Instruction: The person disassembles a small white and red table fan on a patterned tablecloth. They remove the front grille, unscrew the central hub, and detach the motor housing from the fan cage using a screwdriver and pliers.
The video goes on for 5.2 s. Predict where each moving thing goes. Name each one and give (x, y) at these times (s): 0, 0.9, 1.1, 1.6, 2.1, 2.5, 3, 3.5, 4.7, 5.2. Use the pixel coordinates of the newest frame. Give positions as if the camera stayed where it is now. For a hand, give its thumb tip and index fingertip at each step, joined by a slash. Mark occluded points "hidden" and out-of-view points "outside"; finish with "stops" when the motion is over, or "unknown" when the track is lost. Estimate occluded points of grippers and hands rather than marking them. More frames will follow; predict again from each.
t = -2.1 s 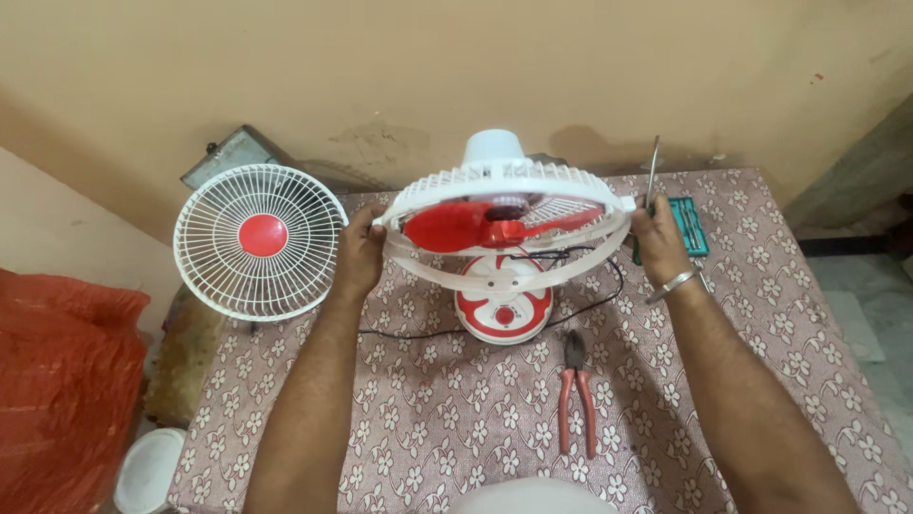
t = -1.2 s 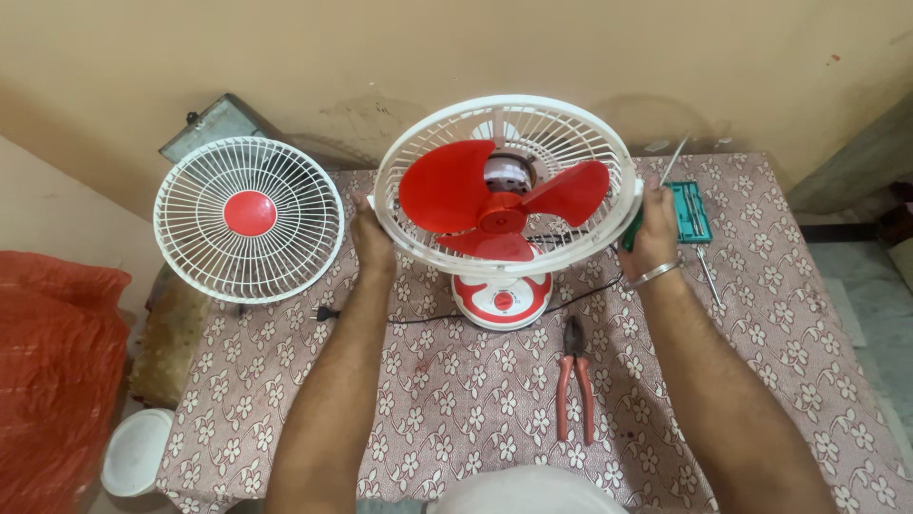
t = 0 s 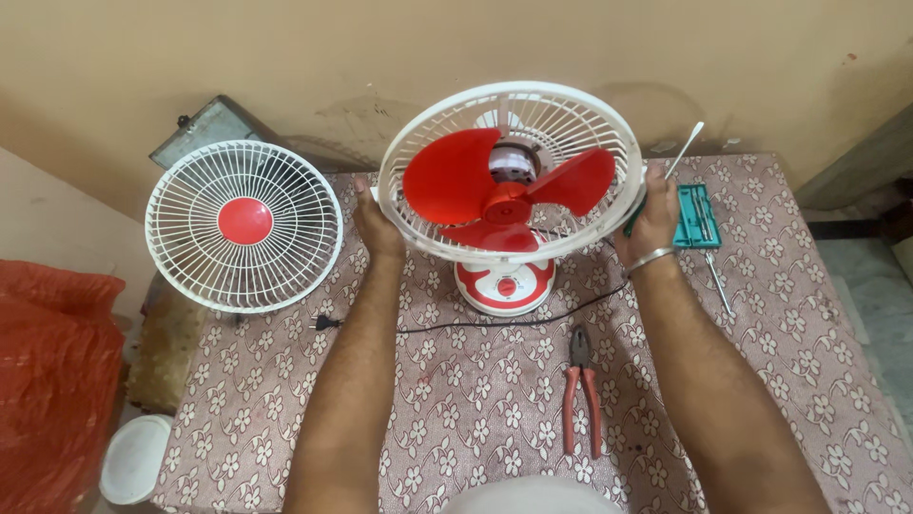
white and red table fan: (508, 193) (504, 197) (528, 190) stops
green screwdriver handle: (636, 214) (634, 222) (666, 240) (718, 237) (676, 350) (702, 386) (669, 378) (674, 368) (759, 272) (748, 217)
black power cord with plug: (528, 323) (528, 323) (528, 323) (528, 323) (528, 323) (528, 323) (528, 323) (519, 339) (717, 207) (669, 336)
metal screwdriver shaft: (683, 150) (681, 155) (725, 171) (762, 204) (738, 293) (774, 331) (718, 325) (689, 326) (755, 231) (766, 146)
left hand: (352, 182)/(390, 192) (349, 191)/(380, 181) (335, 210)/(369, 182) (420, 269)/(401, 185) outside/(763, 479) outside outside/(631, 479) (455, 351)/(455, 336) (386, 212)/(372, 192) (368, 141)/(341, 112)
right hand: (660, 169)/(647, 170) (664, 174)/(643, 178) (708, 198)/(680, 194) (708, 218)/(700, 205) (706, 313)/(687, 310) (744, 351)/(729, 349) (695, 341)/(677, 337) (649, 350)/(655, 362) (737, 311)/(768, 257) (696, 226)/(739, 198)

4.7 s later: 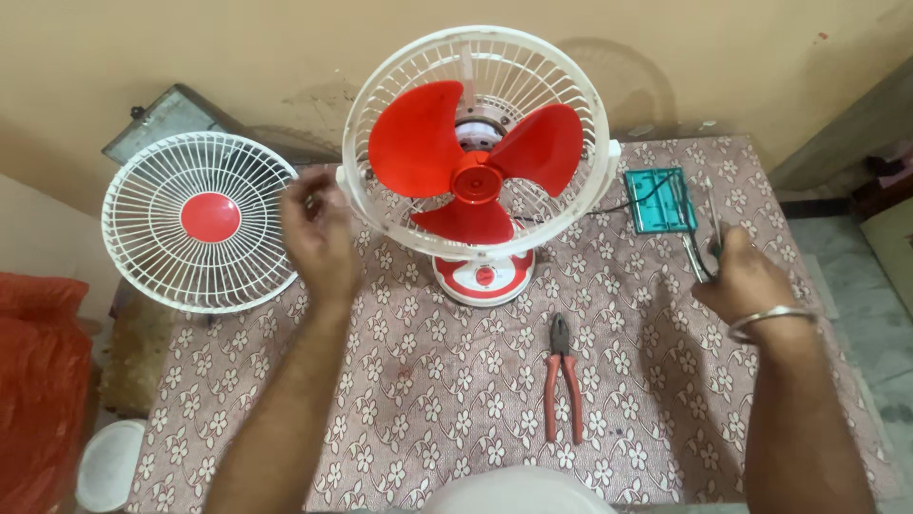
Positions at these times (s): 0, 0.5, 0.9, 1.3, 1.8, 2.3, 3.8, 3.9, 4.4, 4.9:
white and red table fan: (479, 163) (479, 163) (481, 171) (481, 170) (476, 163) (476, 164) (453, 242) (445, 259) (407, 337) (387, 373)
green screwdriver handle: (716, 248) (699, 192) (665, 169) (643, 169) (648, 165) (638, 172) (636, 254) (633, 275) (576, 375) (586, 313)
black power cord with plug: (668, 183) (607, 300) stops
metal screwdriver shaft: (712, 208) (715, 121) (687, 101) (656, 101) (660, 99) (647, 107) (669, 212) (664, 239) (629, 257) (598, 273)
left hand: (339, 194)/(323, 175) (314, 120)/(285, 90) (342, 94)/(322, 72) (341, 102)/(334, 89) (305, 150)/(312, 134) (369, 213)/(353, 153) (299, 244)/(325, 207) (287, 234)/(322, 217) (308, 285)/(327, 294) (294, 316)/(291, 312)
right hand: (695, 288)/(724, 234) (650, 203)/(692, 174) (618, 180)/(654, 145) (596, 193)/(635, 149) (599, 188)/(638, 145) (594, 196)/(629, 154) (590, 255)/(631, 233) (585, 274)/(625, 254) (529, 375)/(566, 356) (550, 313)/(567, 290)

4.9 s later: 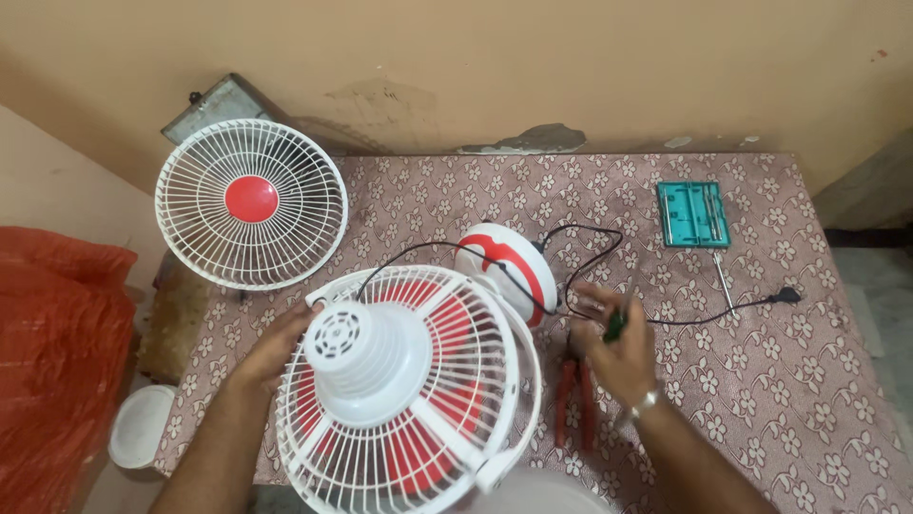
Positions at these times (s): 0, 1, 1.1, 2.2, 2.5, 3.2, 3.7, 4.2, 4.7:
white and red table fan: (409, 368) (467, 286) (471, 280) (467, 275) (471, 268) (469, 277) (468, 281) (481, 284) (481, 284)
green screwdriver handle: (615, 326) (624, 237) (625, 222) (605, 289) (612, 276) (577, 381) (664, 363) (718, 371) (594, 366)
red-handled pliers: (575, 385) (575, 385) (575, 385) (575, 385) (575, 385) (542, 394) (638, 363) (620, 400) (620, 400)
metal screwdriver shaft: (631, 284) (646, 192) (647, 187) (614, 255) (622, 244) (650, 289) (671, 324) (750, 321) (595, 312)
left hand: (321, 310)/(318, 304) (395, 226)/(401, 222) (399, 227)/(405, 222) (398, 246)/(398, 240) (403, 247)/(392, 234) (392, 303)/(371, 275) (401, 312)/(377, 281) (381, 311)/(383, 290) (367, 311)/(372, 284)
right hand: (576, 323)/(596, 299) (577, 237)/(613, 229) (581, 224)/(618, 212) (571, 286)/(590, 283) (578, 272)/(599, 272) (540, 398)/(586, 378) (639, 363)/(670, 361) (738, 340)/(718, 345) (594, 335)/(585, 316)

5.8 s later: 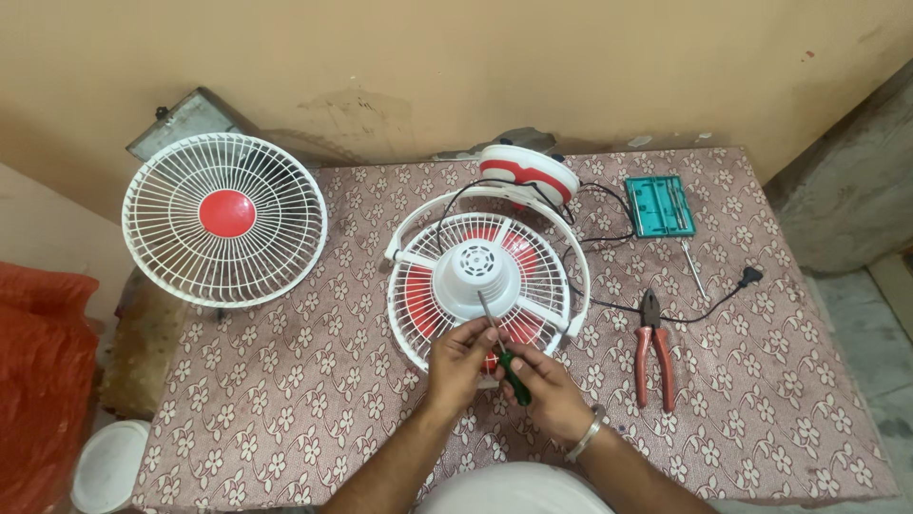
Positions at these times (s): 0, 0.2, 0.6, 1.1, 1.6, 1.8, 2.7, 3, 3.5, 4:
green screwdriver handle: (515, 378) (503, 348) (590, 338) (627, 279) (619, 255) (612, 260) (621, 268) (621, 268) (621, 268) (633, 266)
metal screwdriver shaft: (489, 317) (470, 310) (343, 258) (441, 338) (441, 343) (443, 342) (451, 344) (456, 345) (497, 351) hidden
metal screwdriver shaft: (695, 271) (695, 271) (695, 271) (695, 271) (695, 271) (695, 271) (684, 257) (639, 289) (631, 288) (636, 264)
left hand: (491, 332)/(499, 324) (477, 325)/(482, 312) (336, 270)/(341, 265) (439, 347)/(440, 340) (442, 351)/(441, 340) (443, 354)/(442, 341) (447, 355)/(448, 342) (453, 357)/(454, 345) (494, 362)/(501, 347) (541, 373)/(547, 358)
right hand: (510, 363)/(497, 345) (507, 358)/(503, 331) (578, 346)/(576, 326) (621, 261)/(642, 252) (609, 255)/(627, 246) (607, 265)/(616, 258) (676, 266)/(690, 276) (651, 272)/(651, 262) (640, 275)/(628, 270) (624, 276)/(635, 268)

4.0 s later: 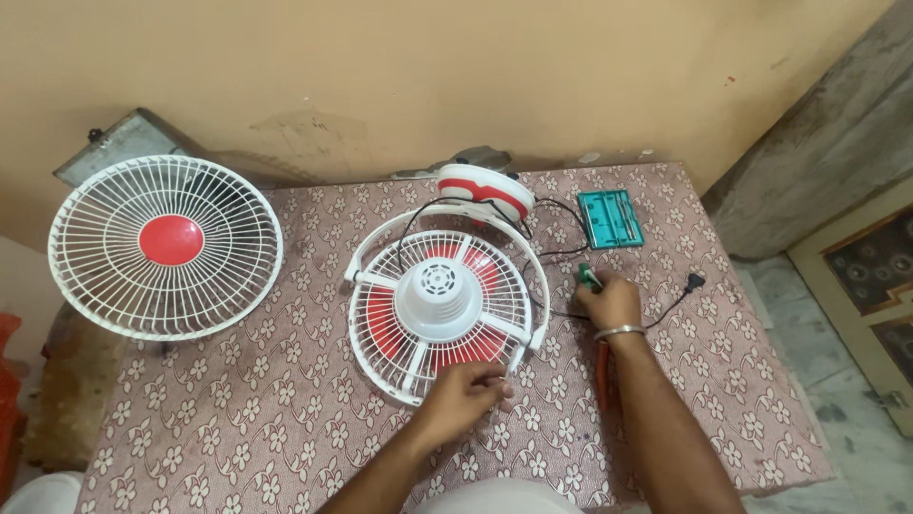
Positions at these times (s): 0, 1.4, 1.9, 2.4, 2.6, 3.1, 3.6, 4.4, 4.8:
green screwdriver handle: (588, 278) (465, 341) (472, 348) (481, 382) (477, 384) (472, 357) (517, 230) (487, 227) (416, 193)
metal screwdriver shaft: (591, 277) (496, 334) (499, 339) (493, 371) (489, 374) (467, 312) (447, 255) (431, 262) (408, 254)
left hand: (505, 390)/(510, 374) (465, 352)/(468, 323) (462, 363)/(475, 332) (474, 382)/(474, 407) (474, 383)/(472, 409) (453, 353)/(441, 312) (459, 303)/(405, 256) stops
right hand: (579, 289)/(589, 280) (506, 346)/(491, 333) (524, 353)/(502, 341) (502, 382)/(495, 369) (505, 388)/(495, 374) (486, 383)/(475, 347) (497, 238)/(506, 224) (467, 246)/(473, 226) (414, 223)/(424, 204)

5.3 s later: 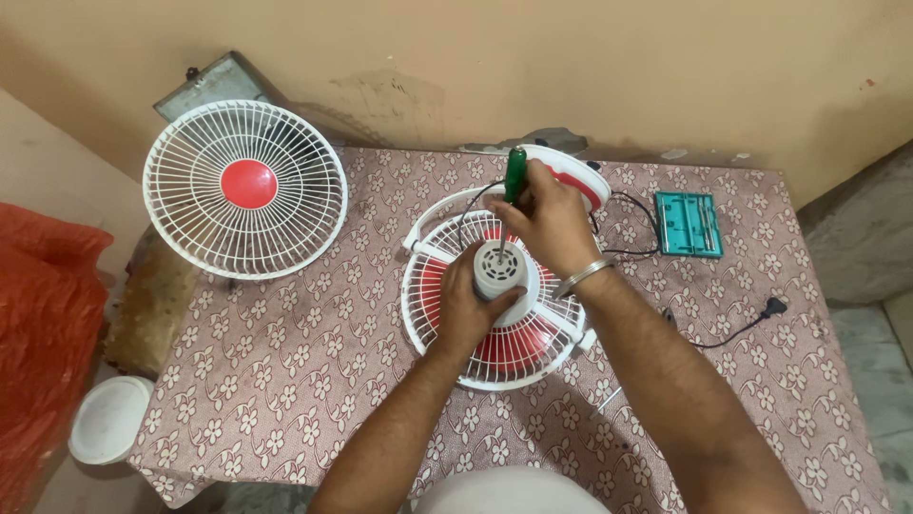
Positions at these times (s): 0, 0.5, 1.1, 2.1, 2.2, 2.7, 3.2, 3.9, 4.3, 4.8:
green screwdriver handle: (515, 174) (523, 176) (509, 197) (516, 204) (517, 204) (522, 210) (509, 213) (512, 206) (510, 212) (523, 208)
left hand: (522, 296)/(479, 242) (524, 298)/(482, 243) (509, 263)/(502, 231) (508, 257)/(503, 247) stops
right hand: (491, 204)/(524, 192) (504, 208)/(514, 184) (505, 229)/(511, 205) (501, 207)/(519, 185) (509, 214)/(520, 190) (501, 216)/(522, 197) (496, 230)/(511, 193) (502, 226)/(515, 180) (500, 230)/(512, 188) (510, 213)/(527, 190)

